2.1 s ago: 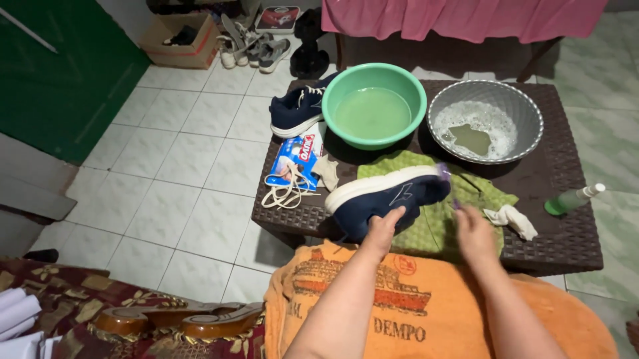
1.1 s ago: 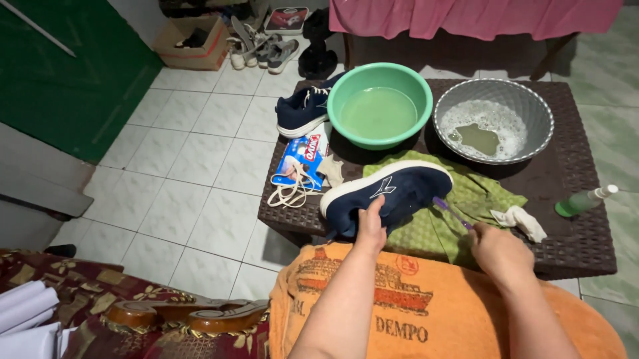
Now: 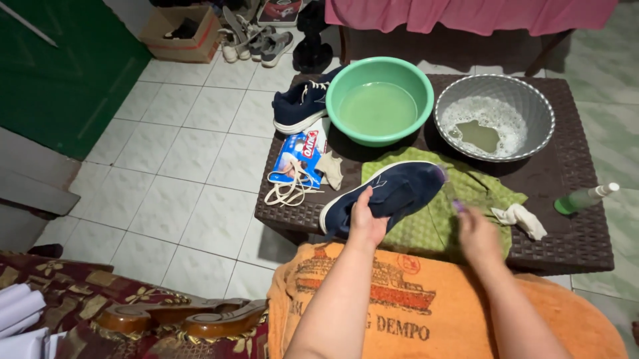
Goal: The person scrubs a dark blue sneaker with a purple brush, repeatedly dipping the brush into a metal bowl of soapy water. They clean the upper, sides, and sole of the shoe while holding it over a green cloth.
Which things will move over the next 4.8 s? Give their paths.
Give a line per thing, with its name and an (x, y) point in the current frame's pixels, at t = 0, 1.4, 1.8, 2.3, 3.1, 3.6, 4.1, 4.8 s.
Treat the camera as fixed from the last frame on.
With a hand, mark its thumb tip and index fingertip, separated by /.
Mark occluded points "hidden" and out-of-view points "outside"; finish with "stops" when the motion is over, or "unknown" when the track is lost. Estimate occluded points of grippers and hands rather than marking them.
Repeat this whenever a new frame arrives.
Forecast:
dark blue unlaced sneaker: (385, 197) (387, 197) (387, 199) (387, 199) (385, 198) (390, 197) (388, 192) (400, 221)
purple brush: (449, 189) (455, 183) (427, 194) (434, 186) (423, 201) (480, 165) (498, 152) (443, 215)
left hand: (374, 184)/(379, 185) (376, 190)/(379, 192) (378, 193)/(379, 196) (377, 197)/(377, 200) (361, 230)/(314, 203) (366, 234)/(342, 207) (367, 223)/(341, 198) (377, 254)/(350, 215)
right hand: (464, 214)/(463, 210) (464, 208)/(464, 208) (441, 213)/(442, 213) (443, 207)/(444, 207) (440, 227)/(438, 216) (493, 195)/(500, 183) (525, 172)/(521, 166) (456, 244)/(454, 229)

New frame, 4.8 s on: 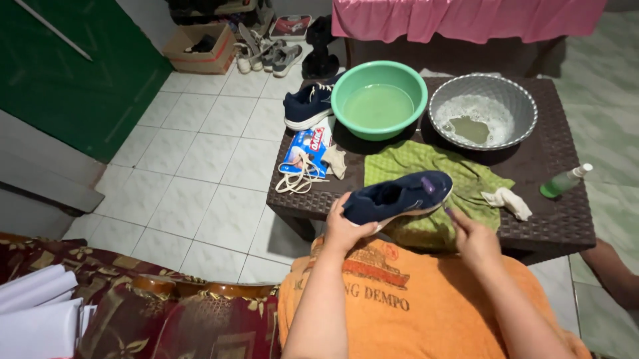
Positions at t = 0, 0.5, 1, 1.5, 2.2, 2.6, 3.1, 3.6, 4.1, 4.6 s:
dark blue unlaced sneaker: (397, 198) (404, 205) (414, 204) (413, 205) (412, 206) (405, 204) (401, 197) (397, 191) (393, 189) (390, 186)
purple brush: (438, 198) (445, 196) (470, 198) (466, 196) (471, 189) (464, 194) (416, 203) (416, 196) (444, 188) (397, 214)
left hand: (377, 228)/(352, 195) (380, 238)/(363, 202) (382, 244)/(378, 205) (385, 244)/(376, 206) (383, 244)/(373, 207) (385, 236)/(358, 199) (380, 220)/(355, 201) (373, 214)/(350, 202) (366, 213)/(347, 206) (354, 204)/(346, 202)
right hand: (450, 224)/(449, 211) (460, 222)/(454, 206) (476, 228)/(472, 211) (478, 227)/(473, 210) (478, 221)/(474, 202) (473, 224)/(472, 209) (425, 238)/(420, 219) (425, 231)/(419, 213) (448, 217)/(449, 199) (414, 248)/(405, 226)

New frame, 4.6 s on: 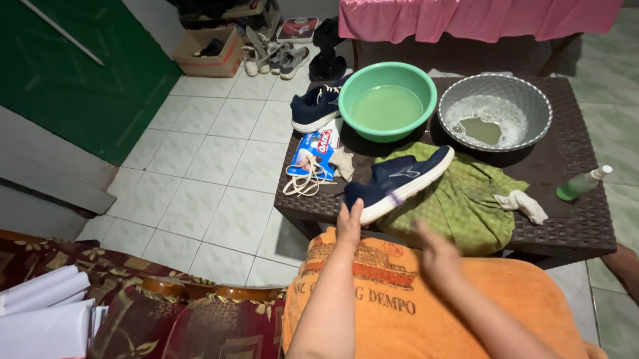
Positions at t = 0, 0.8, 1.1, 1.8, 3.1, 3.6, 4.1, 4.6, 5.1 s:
dark blue unlaced sneaker: (398, 182) (399, 181) (403, 185) (406, 186) (407, 180) (410, 179) (405, 186) (397, 184) (409, 192)
purple brush: (405, 210) (396, 217) (461, 179) (441, 188) (504, 130) (404, 194) (422, 199) (430, 196) (417, 206)
left hand: (362, 201)/(354, 199) (359, 198)/(347, 197) (364, 203)/(351, 198) (367, 205)/(354, 200) (374, 192)/(356, 190) (400, 206)/(366, 190) (388, 213)/(364, 206) (374, 210)/(356, 208) (387, 219)/(361, 195)
right hand: (423, 244)/(414, 222) (415, 250)/(406, 225) (466, 213)/(466, 195) (451, 223)/(448, 200) (534, 145)/(531, 138) (426, 217)/(421, 207) (435, 227)/(432, 216) (442, 217)/(442, 211) (425, 229)/(426, 227)

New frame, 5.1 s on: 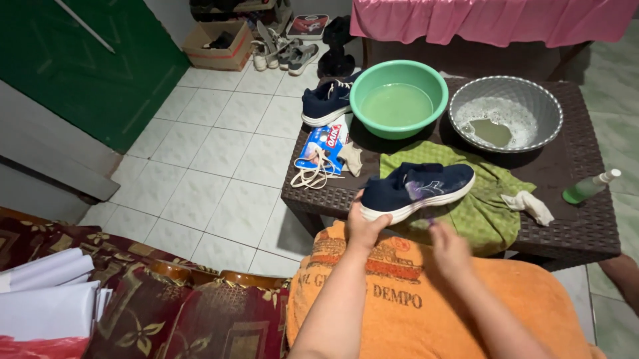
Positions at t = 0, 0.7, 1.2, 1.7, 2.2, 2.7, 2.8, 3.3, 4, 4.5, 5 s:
purple brush: (421, 204) (422, 205) (425, 204) (402, 213) (425, 186) (444, 197) (430, 199) (451, 197) (444, 198) (436, 201) (441, 201)
left hand: (392, 215)/(367, 191) (391, 221)/(365, 195) (400, 218)/(368, 193) (394, 215)/(368, 193) (402, 214)/(372, 189) (396, 211)/(366, 186) (399, 212)/(369, 186) (395, 212)/(368, 189) (393, 207)/(369, 191) (388, 204)/(361, 192) (407, 225)/(372, 189)
right hand: (429, 227)/(429, 226) (431, 226)/(432, 225) (427, 229)/(428, 227) (422, 235)/(420, 229) (445, 207)/(450, 208) (452, 221)/(455, 225) (438, 223)/(441, 224) (459, 220)/(461, 226) (452, 222)/(451, 221) (438, 225)/(440, 220) (448, 226)/(453, 222)

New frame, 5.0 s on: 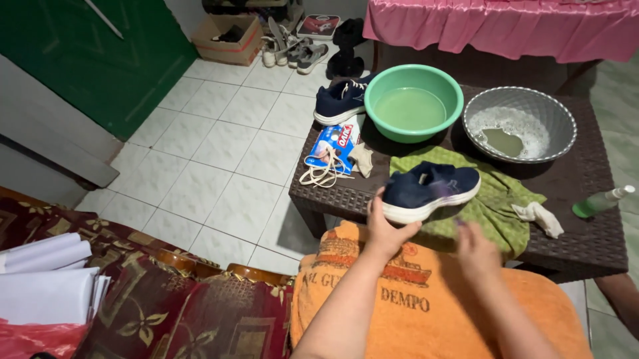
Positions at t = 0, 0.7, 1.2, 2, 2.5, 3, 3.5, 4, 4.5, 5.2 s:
dark blue unlaced sneaker: (429, 190) (436, 195) (435, 197) (420, 184) (422, 197) (420, 196) (427, 199) (437, 198) (440, 206) (434, 202)
purple brush: (450, 204) (428, 213) (442, 196) (403, 217) (455, 212) (469, 207) (461, 205) (434, 206) (439, 216) (456, 204)
left hand: (419, 226)/(384, 189) (425, 236)/(398, 190) (424, 238)/(396, 191) (404, 216)/(375, 186) (395, 216)/(371, 187) (387, 209)/(367, 186) (392, 201)/(366, 186) (411, 233)/(368, 179) (402, 239)/(382, 189) (403, 230)/(373, 189)
right hand: (456, 230)/(461, 226) (439, 233)/(446, 238) (455, 223)/(457, 225) (419, 235)/(421, 234) (466, 228)/(467, 230) (479, 228)/(477, 227) (470, 226)/(467, 221) (449, 230)/(446, 228) (443, 238)/(438, 232) (463, 224)/(458, 227)

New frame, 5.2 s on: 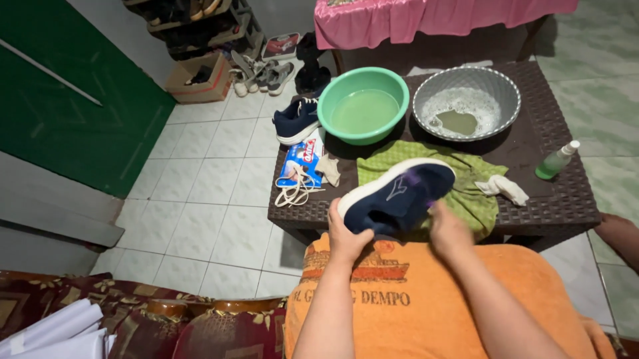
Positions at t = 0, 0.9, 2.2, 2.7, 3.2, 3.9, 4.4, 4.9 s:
dark blue unlaced sneaker: (396, 196) (392, 190) (391, 186) (387, 185) (392, 186) (394, 190) (400, 195) (404, 197)
purple brush: (423, 192) (460, 205) (442, 180) (480, 129) (458, 139) (399, 201) (439, 172) (446, 162)
left hand: (372, 230)/(338, 197) (365, 218)/(336, 200) (365, 207)/(335, 195) (364, 218)/(337, 189) (370, 221)/(353, 189) (369, 230)/(355, 195) (366, 235)/(364, 199) (375, 232)/(370, 201)
right hand: (434, 211)/(432, 214) (490, 236)/(471, 220) (466, 216)/(453, 188) (503, 144)/(504, 138) (491, 160)/(471, 140) (431, 242)/(411, 214) (462, 199)/(450, 178) (469, 188)/(457, 170)

